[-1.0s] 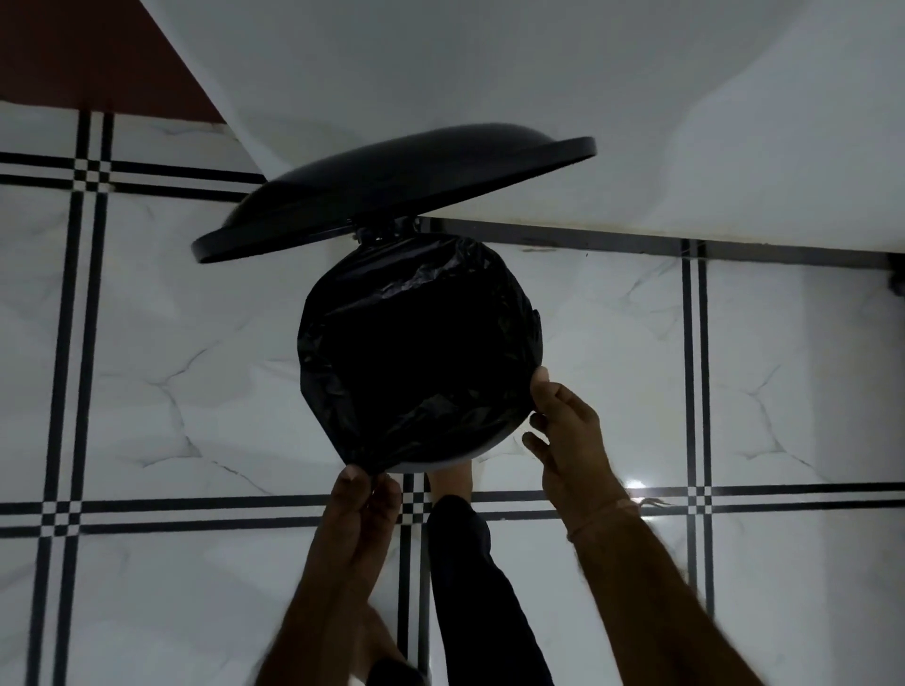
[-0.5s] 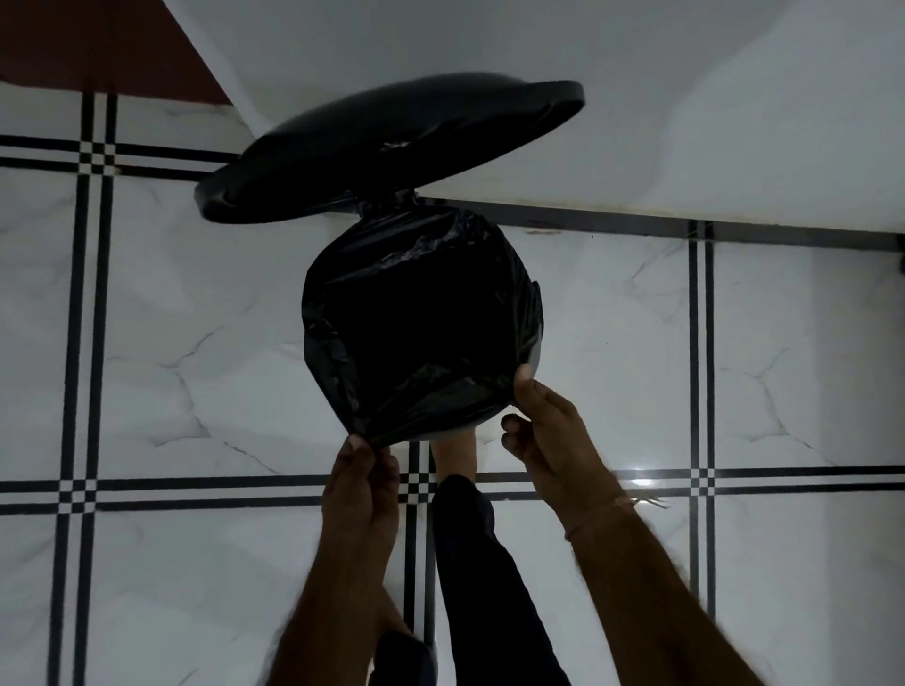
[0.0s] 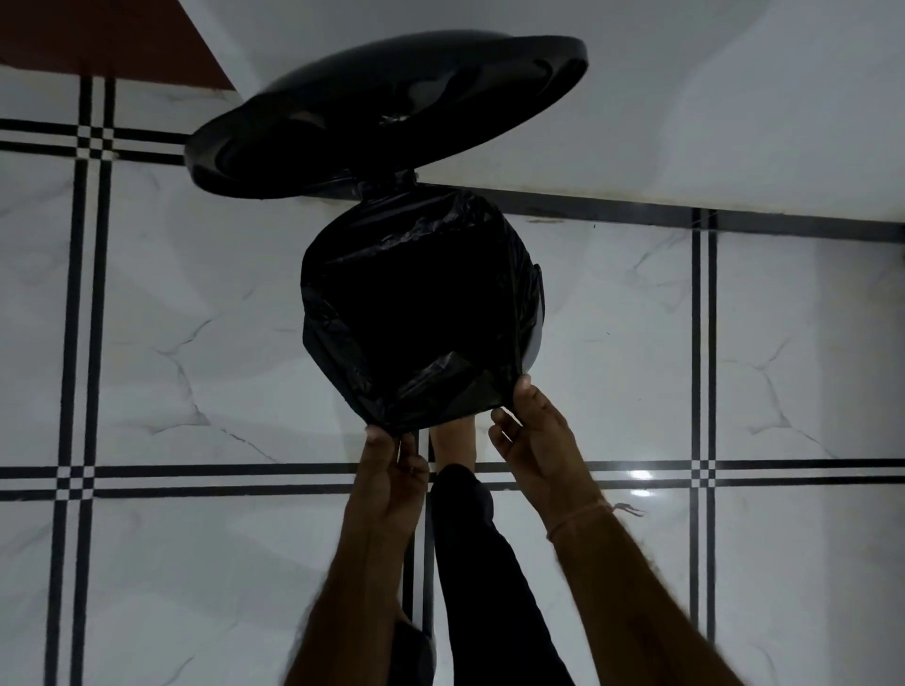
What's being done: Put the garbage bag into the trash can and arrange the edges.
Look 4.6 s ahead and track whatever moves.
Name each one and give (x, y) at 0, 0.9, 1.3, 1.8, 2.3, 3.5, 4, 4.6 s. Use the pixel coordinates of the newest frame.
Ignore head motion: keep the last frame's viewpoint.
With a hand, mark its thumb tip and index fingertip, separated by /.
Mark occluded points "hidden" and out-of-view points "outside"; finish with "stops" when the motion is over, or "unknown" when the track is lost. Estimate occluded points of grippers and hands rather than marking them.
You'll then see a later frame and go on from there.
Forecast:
black garbage bag: (420, 306) (424, 303) (429, 303) (422, 307) (428, 306) (414, 303) (426, 301) (441, 309)
left hand: (388, 431)/(393, 411) (347, 390)/(364, 389) (354, 395)/(362, 386) (359, 395)/(354, 389) (325, 369)/(360, 362) (296, 282)/(316, 294) (293, 269)/(321, 287) (292, 269)/(323, 300)
right hand: (518, 379)/(499, 381) (540, 357)/(511, 363) (562, 340)/(570, 347) (526, 338)/(515, 338) (528, 336)/(515, 333) (479, 265)/(475, 275) (346, 306)/(347, 304) (410, 322)/(422, 323)

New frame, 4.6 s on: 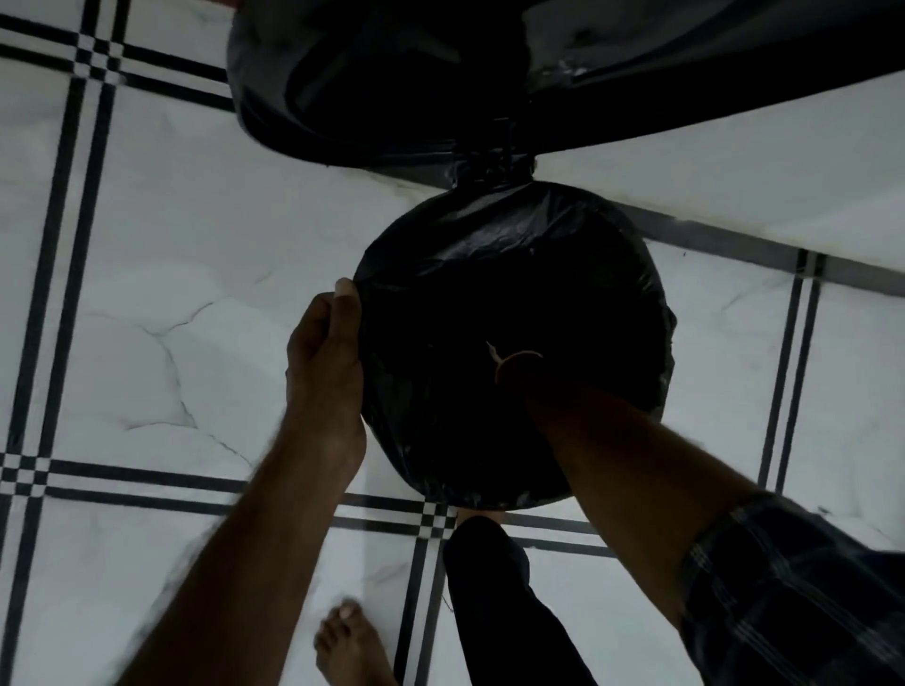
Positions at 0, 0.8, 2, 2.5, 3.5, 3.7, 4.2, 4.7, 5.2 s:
left hand: (341, 275)/(371, 318) (357, 403)/(397, 394) (409, 442)/(436, 435) (321, 359)/(355, 377) (374, 215)/(414, 239) (329, 241)/(372, 259) (334, 366)/(351, 383) (349, 403)/(389, 401) (374, 387)/(395, 386)
right hand: (456, 340)/(466, 340) (430, 457)/(431, 446) (674, 421)/(603, 410) (692, 313)/(675, 329) (586, 156)/(591, 210) (641, 166)/(621, 225) (681, 337)/(638, 361) (675, 361)/(623, 374) (673, 372)/(617, 383)

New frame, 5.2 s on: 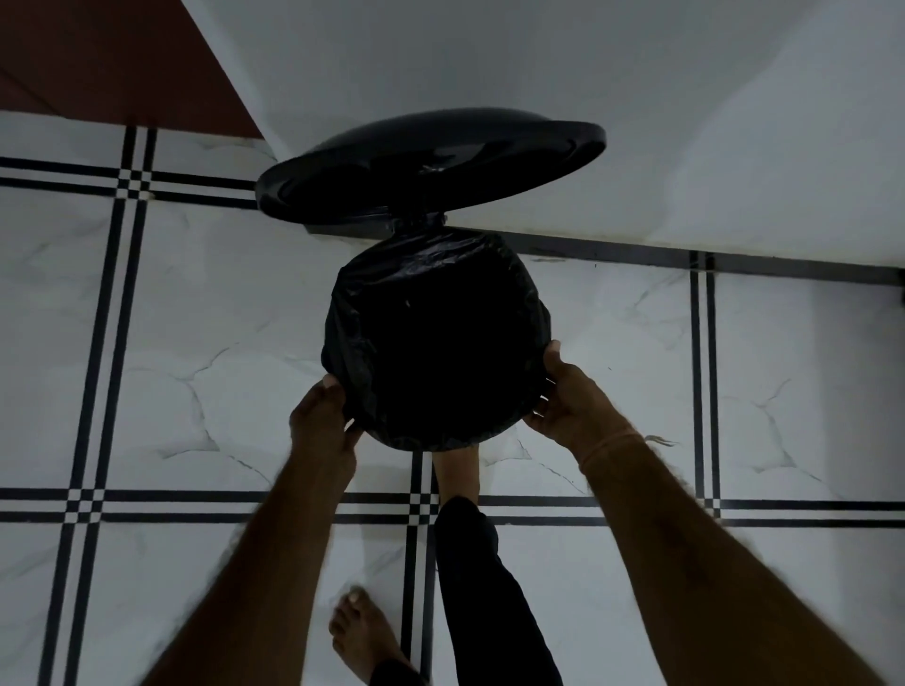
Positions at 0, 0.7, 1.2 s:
black garbage bag: (436, 339) (460, 409) hidden
black trash can lid: (431, 165) (440, 267) (435, 327)
left hand: (341, 376)/(355, 374) (373, 297)/(345, 278) (423, 411)/(334, 365)
right hand: (550, 343)/(522, 360) (526, 255)/(548, 228) (490, 378)/(527, 318)

